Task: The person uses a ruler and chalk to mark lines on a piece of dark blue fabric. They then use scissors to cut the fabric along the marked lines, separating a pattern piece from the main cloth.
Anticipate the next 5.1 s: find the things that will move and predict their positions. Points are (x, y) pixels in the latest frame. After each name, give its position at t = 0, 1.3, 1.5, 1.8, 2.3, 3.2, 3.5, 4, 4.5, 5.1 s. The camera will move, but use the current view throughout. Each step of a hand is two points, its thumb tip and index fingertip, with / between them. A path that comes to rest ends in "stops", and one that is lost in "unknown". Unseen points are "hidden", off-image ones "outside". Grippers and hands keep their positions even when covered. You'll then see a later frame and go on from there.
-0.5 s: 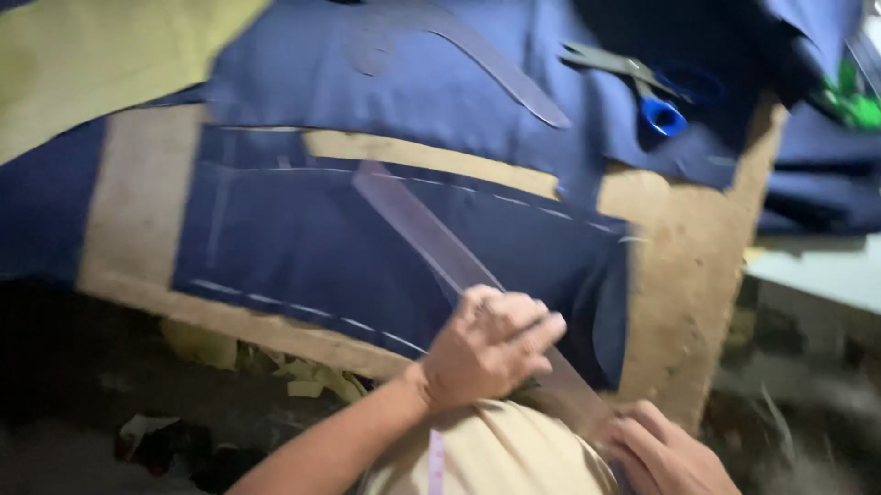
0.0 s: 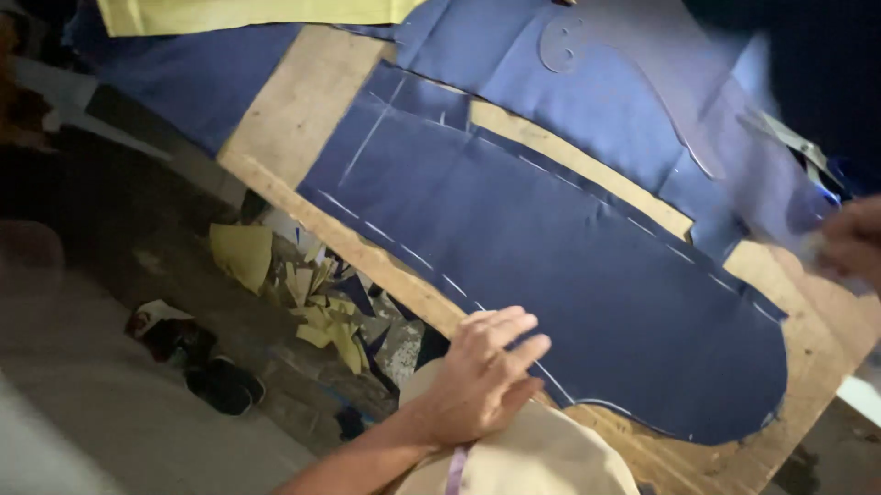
long translucent straight ruler: (732, 124) (410, 207) (407, 214) (408, 220) (410, 221) (401, 221) (406, 220) (408, 221) (402, 235) (396, 196)
dark blue fabric sleeve piece: (537, 261) (537, 261) (537, 261) (537, 261) (537, 261) (479, 218) (493, 227) (489, 229) (493, 231) (487, 239)
white tailor's chalk: (812, 245) (404, 147) (398, 143) (397, 142) (397, 141) (333, 116) (352, 133) (353, 141) (436, 103) (543, 55)
left hand: (541, 380)/(543, 341) (432, 214)/(376, 173) (433, 200)/(373, 166) (427, 199)/(372, 167) (426, 197)/(373, 163) (429, 186)/(373, 158) (422, 189)/(371, 161) (434, 198)/(392, 175) (429, 195)/(390, 176) (332, 249)/(301, 254)
right hand: (816, 242)/(807, 238) (405, 146)/(408, 141) (399, 141)/(402, 137) (398, 142)/(398, 138) (398, 141)/(398, 137) (335, 119)/(332, 109) (356, 132)/(354, 121) (358, 142)/(356, 136) (415, 71)/(412, 81) (568, 218)/(567, 209)

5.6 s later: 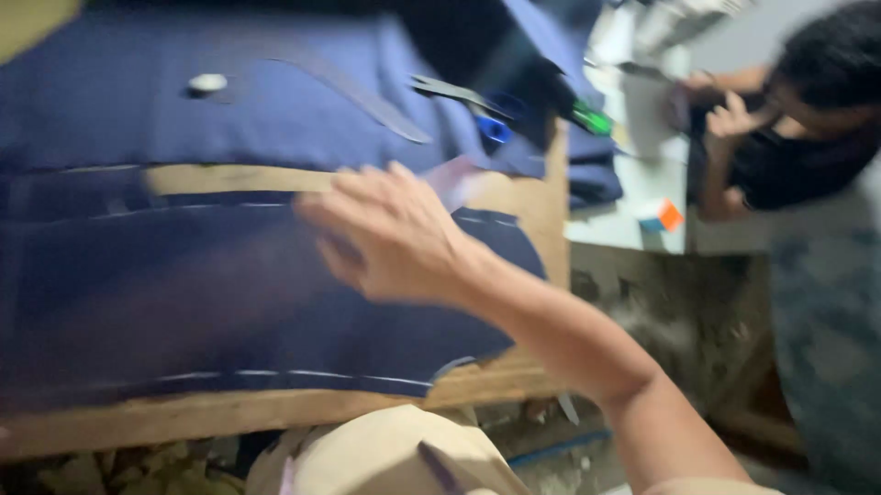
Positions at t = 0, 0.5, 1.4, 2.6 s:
long translucent straight ruler: (213, 292) (304, 63) stops
dark blue fabric sleeve piece: (262, 292) (260, 278) (198, 290) (480, 301)
left hand: (226, 392)/(178, 388) (489, 362)/(485, 328) outside (292, 433)/(259, 370)
right hand: (324, 235)/(305, 206) (426, 236)/(461, 175) (286, 302)/(307, 275) (512, 310)/(516, 272)

